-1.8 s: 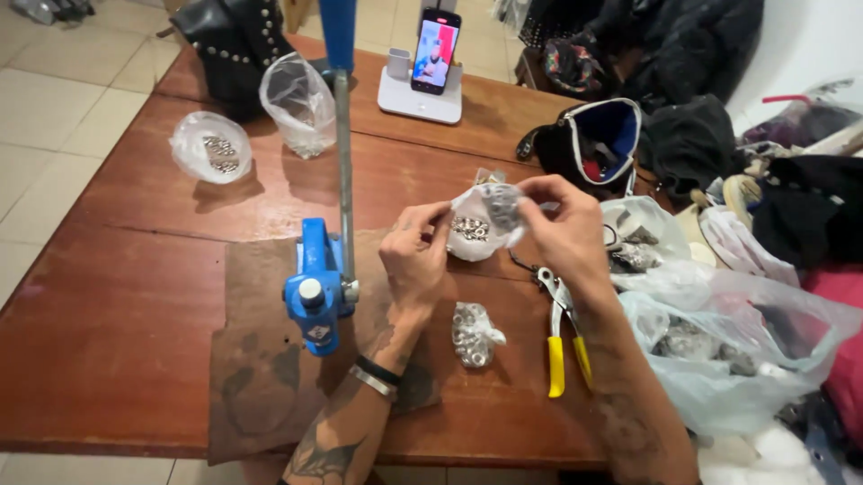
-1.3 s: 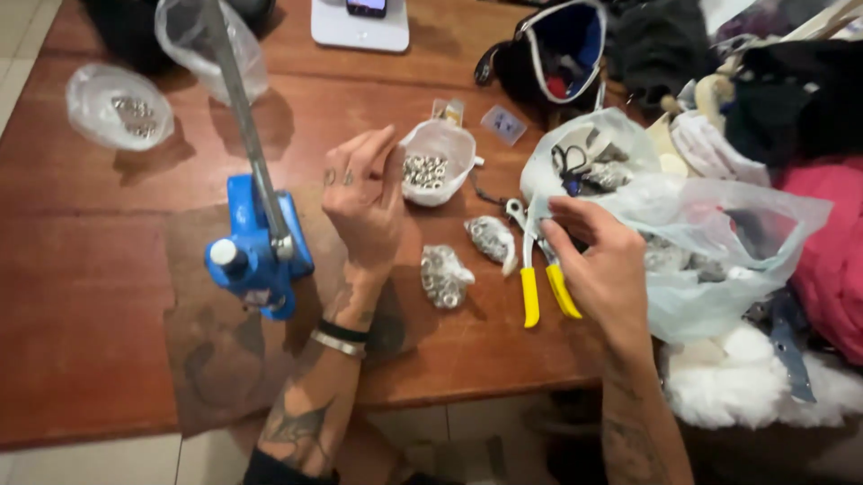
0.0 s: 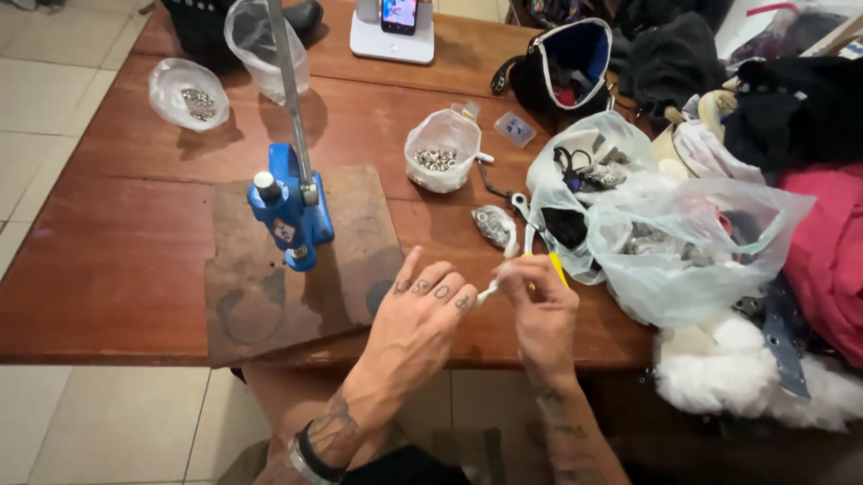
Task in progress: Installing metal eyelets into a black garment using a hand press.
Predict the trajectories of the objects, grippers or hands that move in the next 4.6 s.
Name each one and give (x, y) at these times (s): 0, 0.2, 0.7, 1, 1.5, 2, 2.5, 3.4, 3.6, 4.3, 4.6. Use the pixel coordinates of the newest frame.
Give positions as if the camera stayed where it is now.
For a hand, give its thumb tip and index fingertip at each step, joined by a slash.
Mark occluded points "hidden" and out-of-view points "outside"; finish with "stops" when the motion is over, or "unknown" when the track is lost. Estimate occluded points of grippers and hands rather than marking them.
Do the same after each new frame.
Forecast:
open clear plastic bag of eyelets: (441, 151) (441, 151) (441, 151) (441, 151) (441, 151) (439, 152) (428, 167) (424, 184) (432, 180) stops
small narrow clear eyelet bag: (483, 294) (500, 299) (495, 313) (470, 290) (586, 249) (514, 123) (431, 139) (425, 160) (430, 155) (440, 150) (446, 160)
left hand: (456, 309)/(467, 294) (462, 332)/(474, 318) (460, 351)/(463, 347) (464, 314)/(469, 316) (413, 145)/(405, 131) (417, 134)/(402, 126) (404, 129)/(403, 133) (395, 170)/(388, 161) (411, 164)/(411, 131) (426, 132)/(419, 130) (400, 281)/(402, 254)
right hand: (494, 279)/(496, 274) (544, 265)/(533, 265) (627, 247)/(607, 242) (525, 326)/(505, 266) (562, 239)/(569, 235) (533, 114)/(537, 103) (435, 139)/(434, 102) (436, 151)/(424, 143) (447, 143)/(442, 130) (451, 149)/(442, 144) (448, 147)/(456, 143)

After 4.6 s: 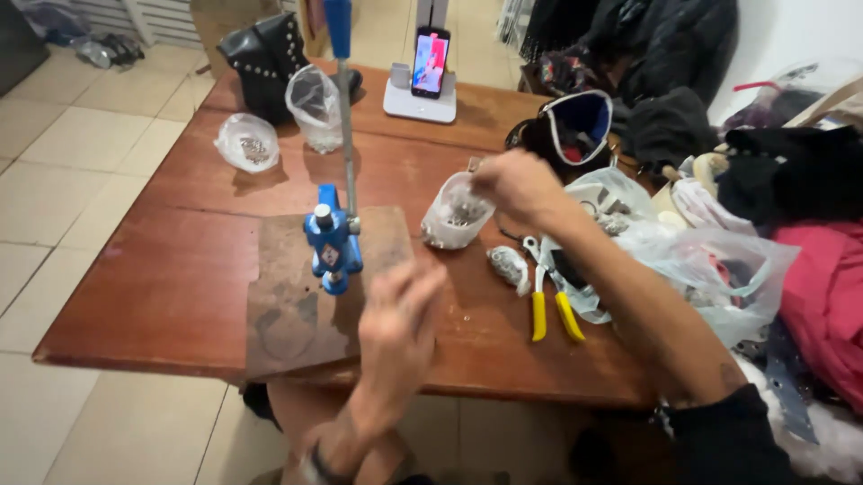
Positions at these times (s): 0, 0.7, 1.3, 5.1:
small narrow clear eyelet bag: (468, 199) (458, 186) (469, 162) (492, 151)
left hand: (430, 296)/(434, 272) (397, 455)/(403, 437) (393, 458)/(399, 438) unknown
right hand: (471, 188)/(477, 185) (486, 168)/(487, 163) (502, 139)/(504, 131) unknown

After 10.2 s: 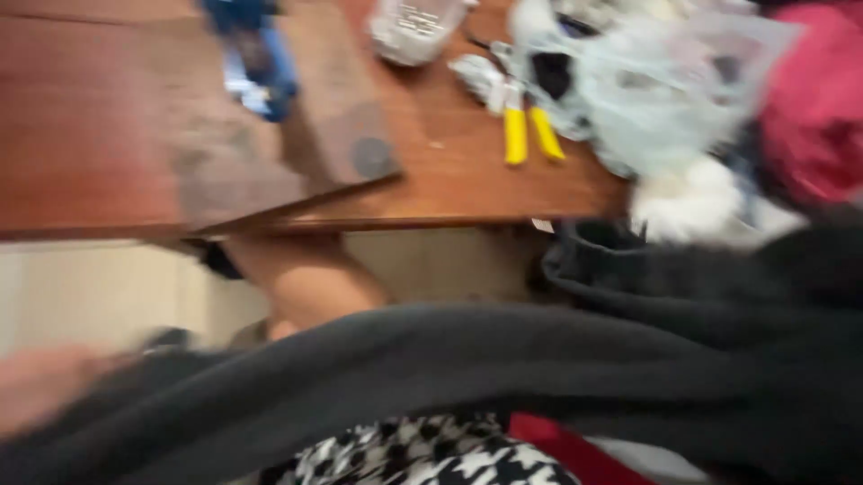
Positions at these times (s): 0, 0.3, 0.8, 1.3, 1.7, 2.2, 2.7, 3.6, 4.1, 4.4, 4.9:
black garment with eyelets: (472, 370) (287, 477) (312, 377) (337, 311) (347, 317) (317, 327) (355, 260) (370, 273) (378, 283) (308, 276) (363, 314)
left hand: (152, 403)/(212, 365) outside (106, 373)/(169, 330) (246, 258)/(282, 231) (210, 314)/(245, 274) (246, 263)/(244, 212) outside/(45, 445) (203, 381)/(64, 322) (262, 381)/(199, 336) outside (245, 249)/(269, 248)

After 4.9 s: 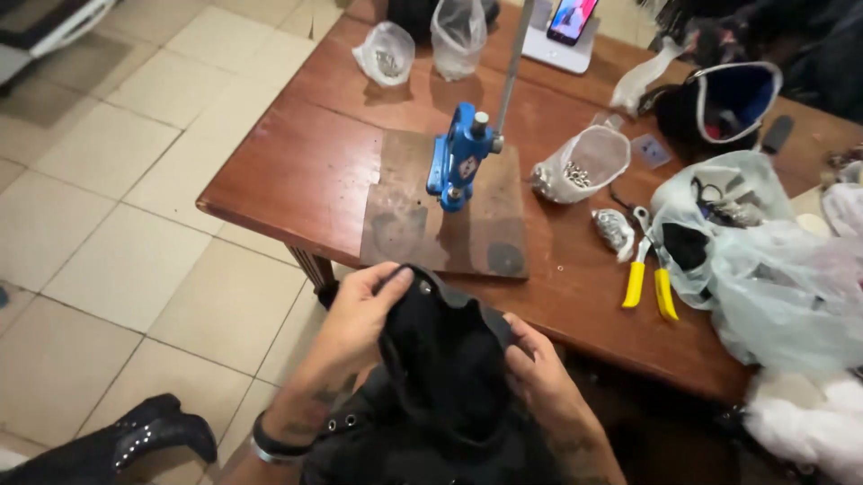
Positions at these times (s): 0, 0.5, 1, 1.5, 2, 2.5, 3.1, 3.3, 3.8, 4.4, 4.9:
black garment with eyelets: (445, 370) (449, 333) (446, 314) (453, 303) (445, 309) (445, 309) (445, 309) (445, 309) (450, 316) (448, 282) (448, 269)
single metal eyelet: hidden hidden hidden hidden hidden (509, 191) (454, 197) (449, 197) (448, 200) hidden hidden
left hand: (408, 278)/(421, 284) (443, 225)/(457, 238) (415, 206)/(409, 204) (423, 236)/(436, 210) (378, 271)/(379, 251) (388, 286)/(386, 266) (382, 310)/(378, 291) (389, 292)/(386, 273) (420, 225)/(413, 215) (425, 170)/(420, 169) (430, 154)/(425, 153)
right hand: (506, 351)/(480, 322) (479, 251)/(487, 229) (469, 213)/(476, 212) (543, 180)/(549, 167) (570, 142)/(568, 144) (526, 193)/(520, 190) (471, 194)/(464, 190) (461, 191)/(461, 187) (463, 231)/(471, 221) (475, 190)/(469, 196) (471, 176)/(462, 170)

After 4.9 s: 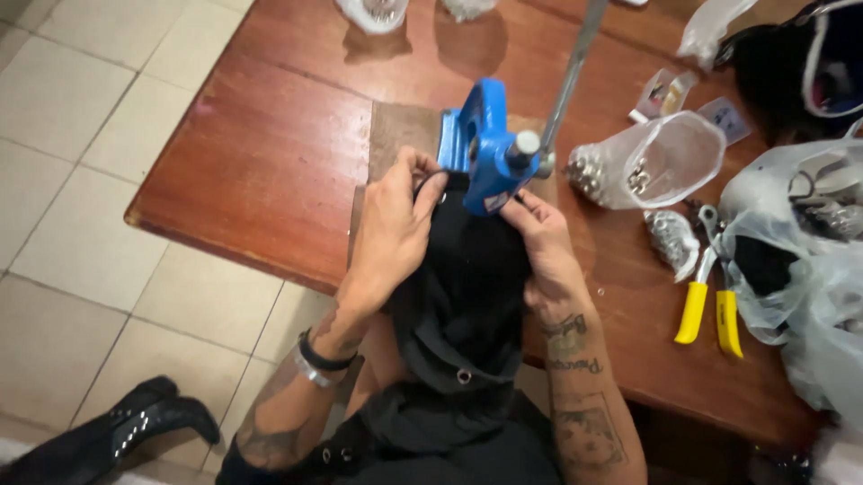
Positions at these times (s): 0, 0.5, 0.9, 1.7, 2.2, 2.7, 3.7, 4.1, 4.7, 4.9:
small knotted bag of metal washers: (673, 241) (673, 241) (673, 241) (673, 241) (673, 241) (673, 241) (577, 375) (562, 389) (549, 394) (562, 368)
black garment with eyelets: (458, 303) (465, 285) (462, 291) (459, 312) (455, 314) (463, 299) stops
left hand: (440, 170)/(433, 167) (441, 152)/(434, 151) (435, 169)/(428, 148) (456, 219)/(457, 195) (451, 216)/(452, 200) (276, 162)/(276, 144) (620, 381)/(644, 354) (635, 415)/(653, 376) (622, 367)/(607, 381) (610, 386)/(625, 360)
right hand: (498, 197)/(485, 183) (501, 185)/(488, 173) (493, 190)/(486, 177) (495, 229)/(502, 211) (479, 219)/(486, 204) (838, 187)/outside (630, 370)/(639, 364) (639, 374)/(625, 386) (651, 420)/(646, 387) (636, 404)/(649, 389)

